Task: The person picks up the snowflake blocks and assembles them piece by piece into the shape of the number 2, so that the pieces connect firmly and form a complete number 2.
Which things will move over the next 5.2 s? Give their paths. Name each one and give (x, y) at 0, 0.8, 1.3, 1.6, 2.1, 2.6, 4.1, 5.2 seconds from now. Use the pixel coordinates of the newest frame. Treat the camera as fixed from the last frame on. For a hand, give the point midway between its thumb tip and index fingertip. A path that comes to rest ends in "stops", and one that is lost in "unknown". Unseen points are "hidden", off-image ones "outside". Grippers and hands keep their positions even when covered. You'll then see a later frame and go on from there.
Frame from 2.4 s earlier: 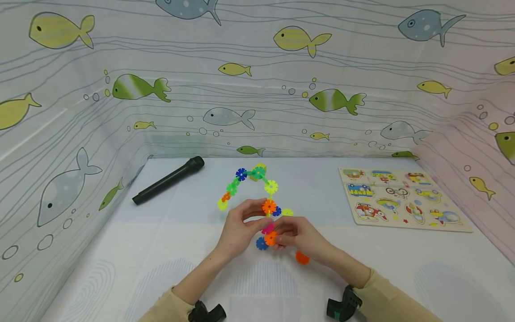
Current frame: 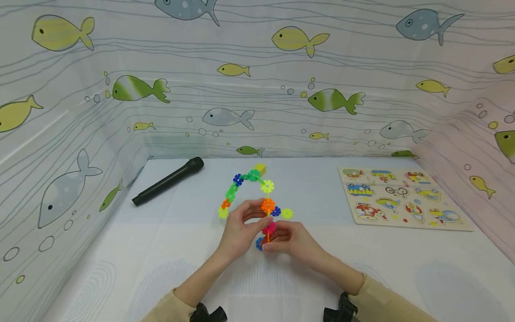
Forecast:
multicolored snowflake block chain: (268, 206) (278, 206) (287, 200) (285, 199) (284, 198) (283, 197) stops
orange snowflake block: (268, 236) (267, 236) (274, 226) (273, 225) stops
orange snowflake block: (302, 257) (302, 257) (302, 257) (302, 257) (302, 257) (302, 256) (268, 237) (267, 237)
left hand: (264, 210) (269, 213) (272, 221) (272, 221) (271, 220) stops
right hand: (258, 243) (269, 228) (274, 220) (275, 219) (289, 235) (293, 257) (263, 240) (263, 236)

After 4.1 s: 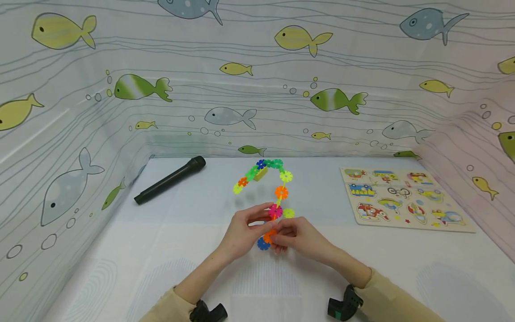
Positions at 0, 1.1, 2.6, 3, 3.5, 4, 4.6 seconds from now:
right hand: (265, 240) (265, 236) (266, 236) (277, 227) (297, 229) (310, 251) (306, 247)

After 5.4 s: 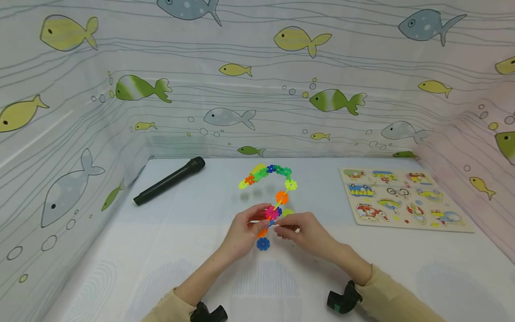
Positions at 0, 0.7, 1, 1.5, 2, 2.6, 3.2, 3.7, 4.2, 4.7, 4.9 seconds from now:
orange snowflake block: (262, 233) (261, 233) (262, 233) (262, 233) (260, 232) (255, 227) stops
yellow-green snowflake block: (287, 212) (287, 212) (287, 212) (287, 212) (287, 212) (287, 212) (287, 212) (288, 214) (290, 219) (285, 226) (282, 228)
right hand: (270, 233) (265, 233) (265, 233) (264, 235) (264, 233) (284, 212) (286, 216) (284, 216) (284, 219) (281, 227) (277, 229)

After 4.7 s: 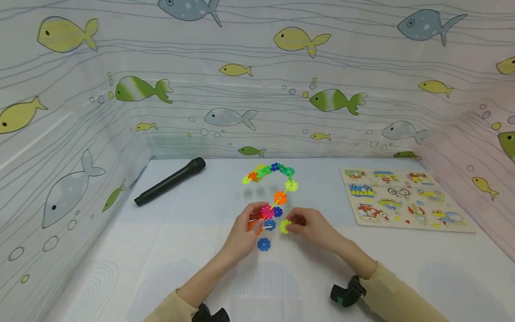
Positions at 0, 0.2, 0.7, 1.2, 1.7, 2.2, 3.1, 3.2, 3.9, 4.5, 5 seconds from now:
yellow-green snowflake block: (285, 226) (282, 228) (278, 228) (278, 228) (276, 228) (275, 228) (274, 229) stops
right hand: (281, 227) (277, 230) (272, 228) (272, 227) (271, 227) (270, 227) (270, 227) (270, 227) (267, 228) (273, 229) (277, 214)

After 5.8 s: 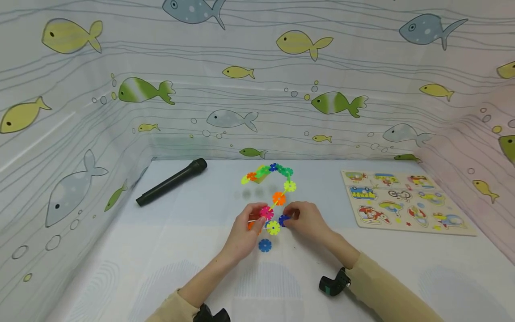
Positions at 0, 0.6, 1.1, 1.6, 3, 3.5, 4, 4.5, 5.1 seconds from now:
right hand: (279, 220) (285, 230) (282, 233) (280, 232) (277, 232) (275, 231) (277, 231) (271, 224) (266, 227)

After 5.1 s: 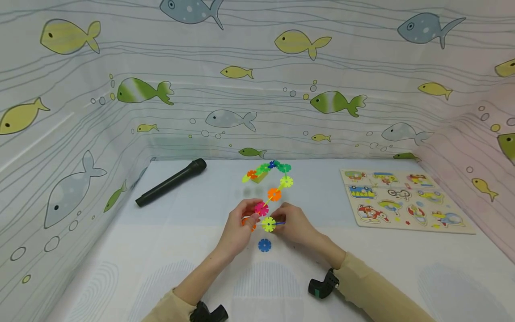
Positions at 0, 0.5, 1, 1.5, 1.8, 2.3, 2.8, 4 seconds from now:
right hand: (265, 226) (271, 228) (287, 226) (285, 223) stops

